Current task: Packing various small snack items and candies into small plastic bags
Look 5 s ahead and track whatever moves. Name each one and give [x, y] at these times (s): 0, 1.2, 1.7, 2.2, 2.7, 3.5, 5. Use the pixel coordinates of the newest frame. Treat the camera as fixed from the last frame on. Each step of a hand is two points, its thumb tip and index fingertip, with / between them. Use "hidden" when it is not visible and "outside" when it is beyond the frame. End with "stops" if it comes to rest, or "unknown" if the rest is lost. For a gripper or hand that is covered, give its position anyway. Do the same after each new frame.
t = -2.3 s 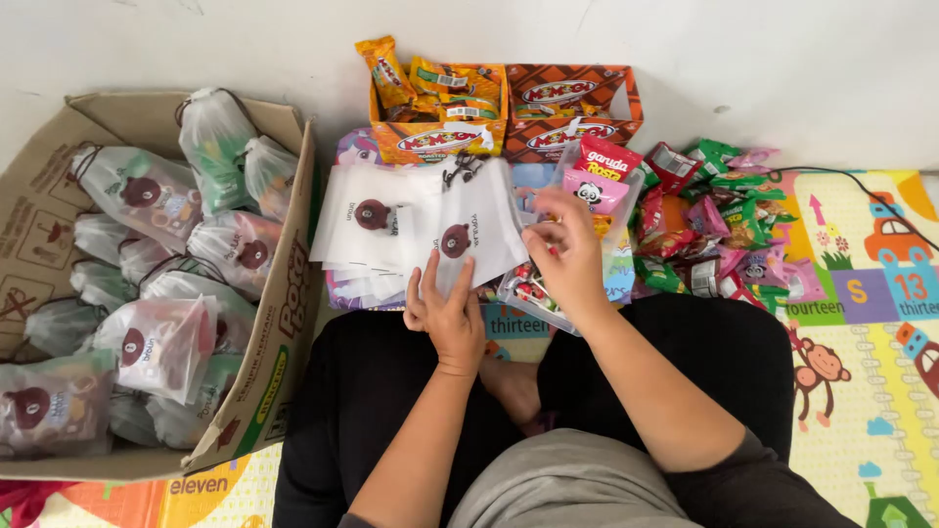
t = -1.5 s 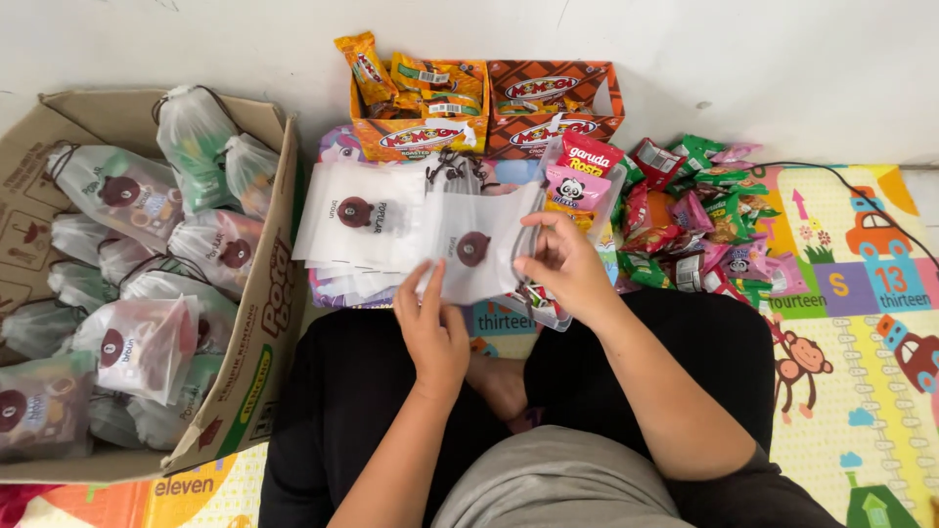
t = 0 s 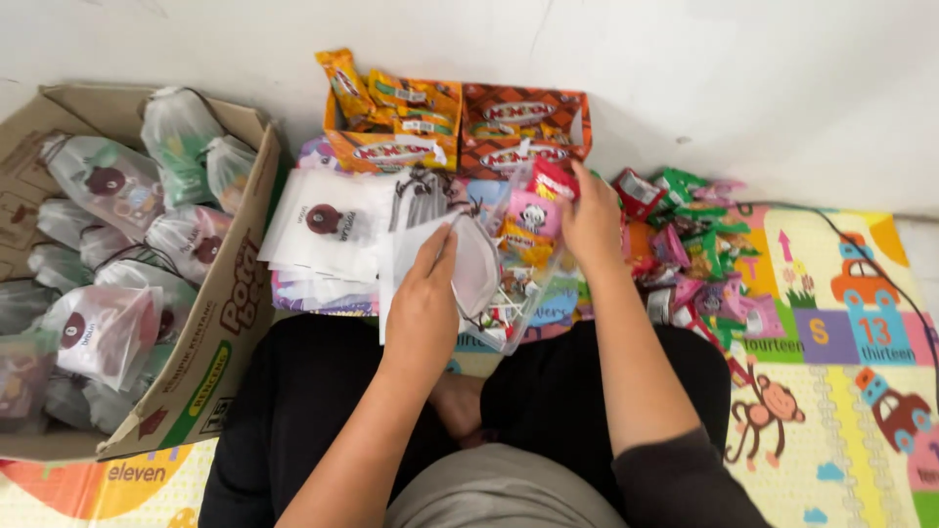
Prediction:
frosted drawstring bag with bear print: [433, 274] [431, 233] [469, 240] [487, 242] [490, 256] [395, 252] [462, 259]
red Garuda Rosta snack packet: [555, 182] [528, 232] [451, 249] [462, 249] [463, 254] [362, 276] [419, 280]
pink Hello Panda packet: [534, 216] [534, 216] [534, 216] [534, 216] [534, 216] [544, 211] [492, 254]
left hand: [440, 279]/[452, 236] [488, 292]/[496, 230] [531, 324]/[563, 281] [407, 218]/[415, 214] [470, 266]/[460, 259] [372, 293]/[366, 276] [454, 294]/[439, 273]
right hand: [560, 199]/[573, 162] [536, 251]/[535, 243] [505, 276]/[509, 276] [500, 265]/[502, 258] [512, 263]/[512, 251] [550, 221]/[562, 197] [524, 277]/[516, 259]

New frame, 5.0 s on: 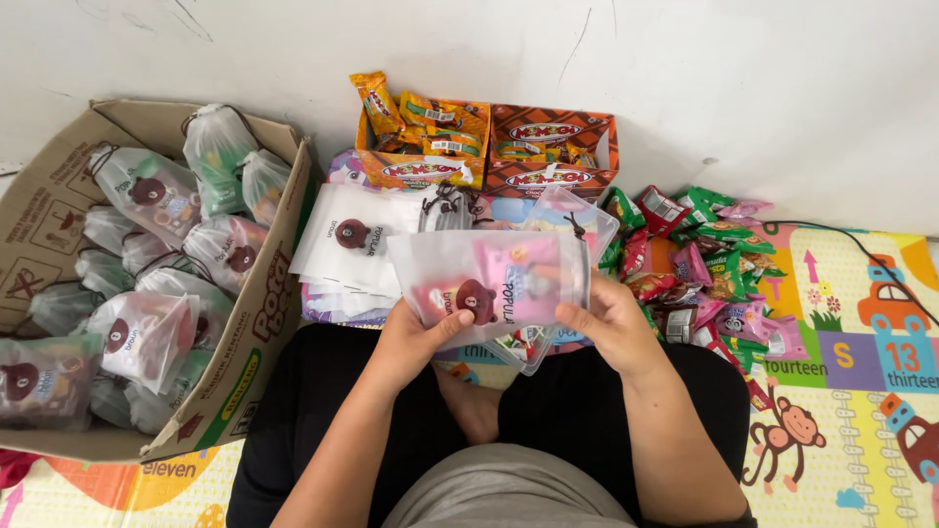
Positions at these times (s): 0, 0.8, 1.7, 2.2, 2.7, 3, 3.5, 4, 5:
frosted drawstring bag with bear print: [491, 283] [501, 298] [500, 302] [496, 285] [516, 276] [485, 282] [446, 273] [457, 285] [461, 296]
red Garuda Rosta snack packet: [448, 301] hidden hidden hidden [495, 266] [452, 281] [417, 281] [419, 278] [443, 278]
pink Hello Panda packet: [519, 279] [480, 292] [480, 295] [483, 311] hidden hidden hidden hidden hidden
small orange snack packet: [552, 267] [552, 267] [552, 267] [552, 267] [552, 267] [552, 267] [552, 267] [562, 246] [552, 291]
left hand: [482, 316]/[466, 294] [505, 340]/[446, 254] [493, 331]/[455, 268] [477, 316]/[469, 302] [438, 321]/[402, 264] [464, 320]/[451, 287] [427, 301]/[420, 274] [417, 306]/[411, 276] [440, 311]/[403, 275]
right hand: [553, 307]/[545, 288] [522, 326]/[509, 288] [534, 329]/[525, 286] [578, 286]/[544, 290] [527, 311]/[542, 273] [503, 330]/[529, 274] [464, 369]/[480, 303] [554, 278]/[551, 243] [524, 306]/[541, 252]

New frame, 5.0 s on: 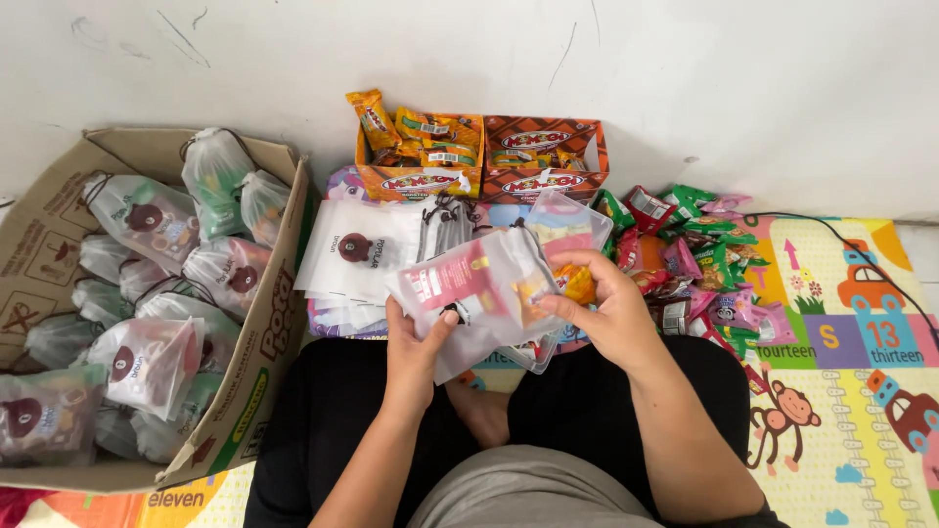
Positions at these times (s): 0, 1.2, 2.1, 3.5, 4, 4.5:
frosted drawstring bag with bear print: [472, 298] [494, 306] [504, 296] [442, 326] [476, 345] [485, 334]
red Garuda Rosta snack packet: [452, 283] [468, 290] hidden [452, 300] [472, 303] [495, 306]
pink Hello Panda packet: hidden hidden [499, 315] [442, 333] [477, 341] [480, 335]
small orange snack packet: [563, 286] [519, 327] hidden hidden hidden hidden
red lollipop: hidden hidden hidden hidden [544, 285] [589, 280]
left hand: [452, 315]/[411, 283] [491, 331]/[414, 280] [494, 339]/[478, 325] [390, 291]/[426, 279] [403, 314]/[432, 294] [462, 335]/[422, 296]
right hand: [537, 302]/[549, 250] [521, 327]/[529, 314] [551, 319]/[525, 285] [546, 289]/[547, 271] [543, 288]/[536, 280] [633, 273]/[634, 269]

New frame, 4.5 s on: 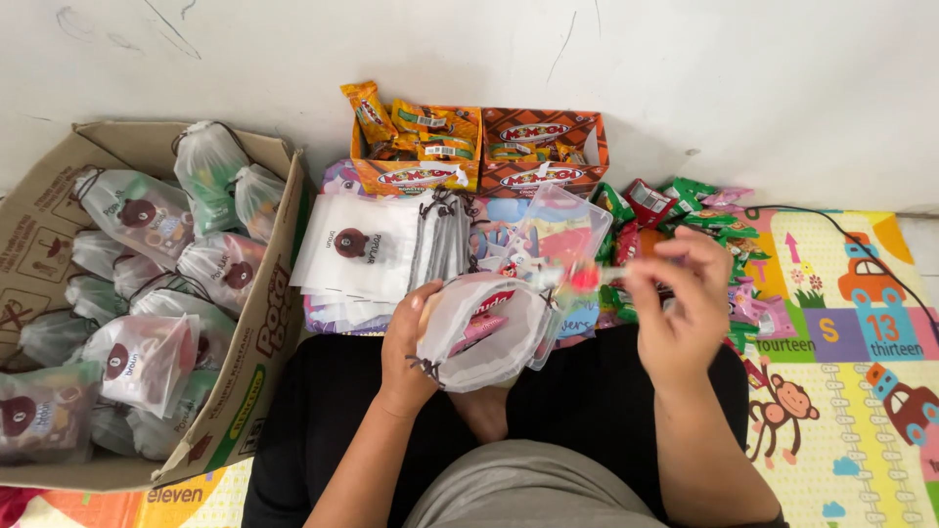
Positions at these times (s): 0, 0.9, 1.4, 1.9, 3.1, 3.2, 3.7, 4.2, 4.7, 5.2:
frosted drawstring bag with bear print: [481, 330] [489, 300] [506, 308] [501, 330] [505, 326] [505, 324] [493, 323] [484, 323] [484, 341] [471, 306]
left hand: [459, 331]/[417, 293] [503, 351]/[454, 286] [510, 359]/[453, 263] [466, 323]/[480, 293] [438, 320]/[433, 311] [424, 320]/[419, 314] [368, 307]/[367, 310] [363, 308]/[359, 310] [495, 377]/[476, 300] [475, 351]/[440, 292]
right hand: [632, 269]/[632, 265] [570, 308]/[594, 225] [507, 357]/[502, 274] [555, 311]/[525, 292] [626, 272]/[571, 250] [638, 269]/[583, 244] [661, 239]/[608, 230] [495, 312]/[499, 291] [491, 321]/[487, 296] [536, 306]/[540, 228]

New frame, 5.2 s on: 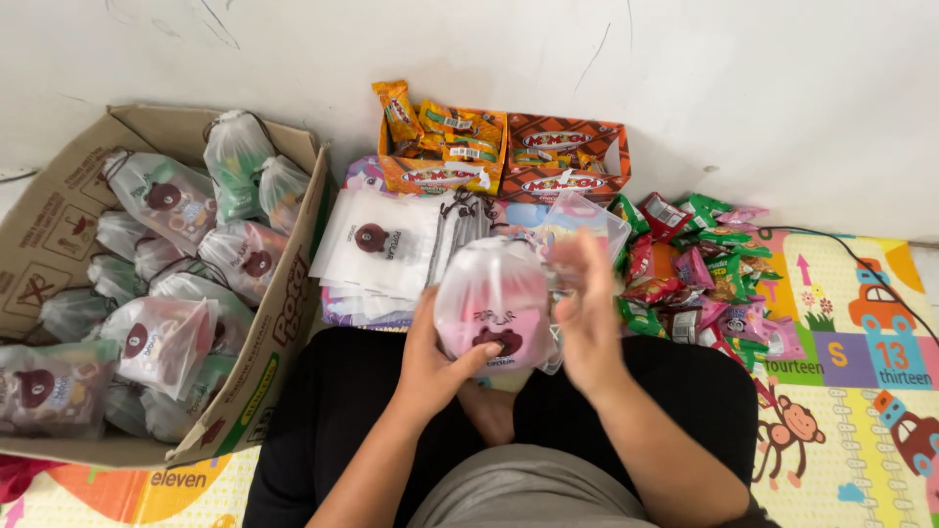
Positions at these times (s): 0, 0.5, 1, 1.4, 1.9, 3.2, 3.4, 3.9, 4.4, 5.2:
frosted drawstring bag with bear print: [493, 305] [499, 308] [515, 362] [508, 371] [501, 368] [268, 167] [265, 160] [271, 165] [282, 154] [289, 172]
left hand: [496, 350]/[463, 290] [526, 375]/[478, 293] [503, 422]/[504, 319] [495, 429]/[495, 337] [489, 423]/[485, 344] [293, 185]/[229, 181] [284, 180]/[230, 182] [291, 192]/[264, 189] [254, 159]/[215, 136] [349, 224]/[311, 194]
right hand: [567, 307]/[569, 232] [521, 339]/[529, 284] [536, 306]/[520, 314] [645, 213]/[618, 252] [607, 205]/[588, 174] [570, 344]/[557, 330] [562, 344]/[551, 332] [553, 340]/[543, 329] [629, 302]/[625, 292] [720, 278]/[711, 288]

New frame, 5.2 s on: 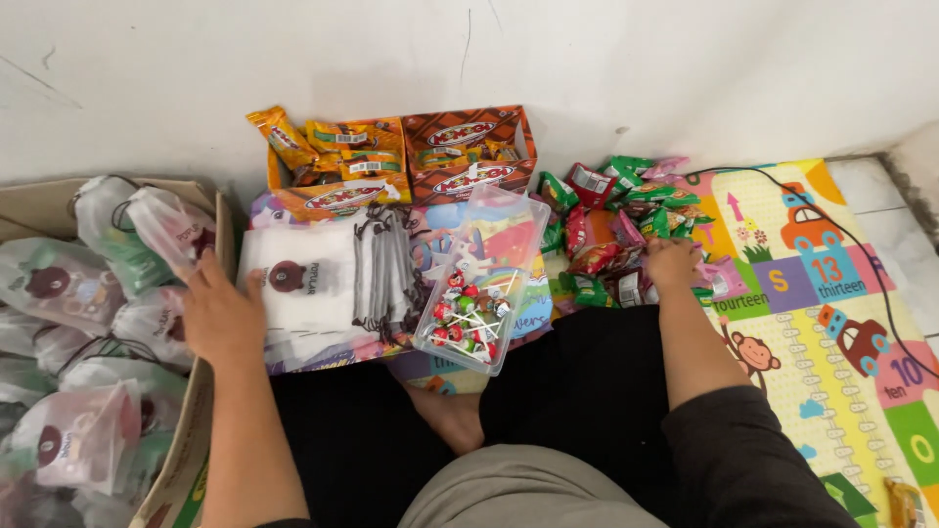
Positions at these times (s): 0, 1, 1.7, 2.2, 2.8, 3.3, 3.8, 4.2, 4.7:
green Garuda snack packet: [678, 273] [452, 354] [500, 219] [488, 248] stops
pink Hello Panda packet: hidden hidden [633, 229] [627, 233] [596, 189] [467, 364] [475, 359] [486, 262] [491, 235]
left hand: [257, 273]/[205, 252] [450, 373]/[416, 309] [481, 387]/[474, 333] [469, 379]/[462, 334] [468, 371]/[461, 333] [477, 381]/[464, 339] [467, 384]/[451, 343] [448, 380]/[439, 345] [437, 381]/[431, 351]
right hand: [652, 239]/[647, 250] [486, 355]/[493, 319] [530, 206]/[552, 177] [612, 247]/[619, 238] [617, 202]/[625, 196] [485, 371]/[501, 300] [484, 368]/[484, 343] [497, 265]/[501, 245] [495, 240]/[519, 218]

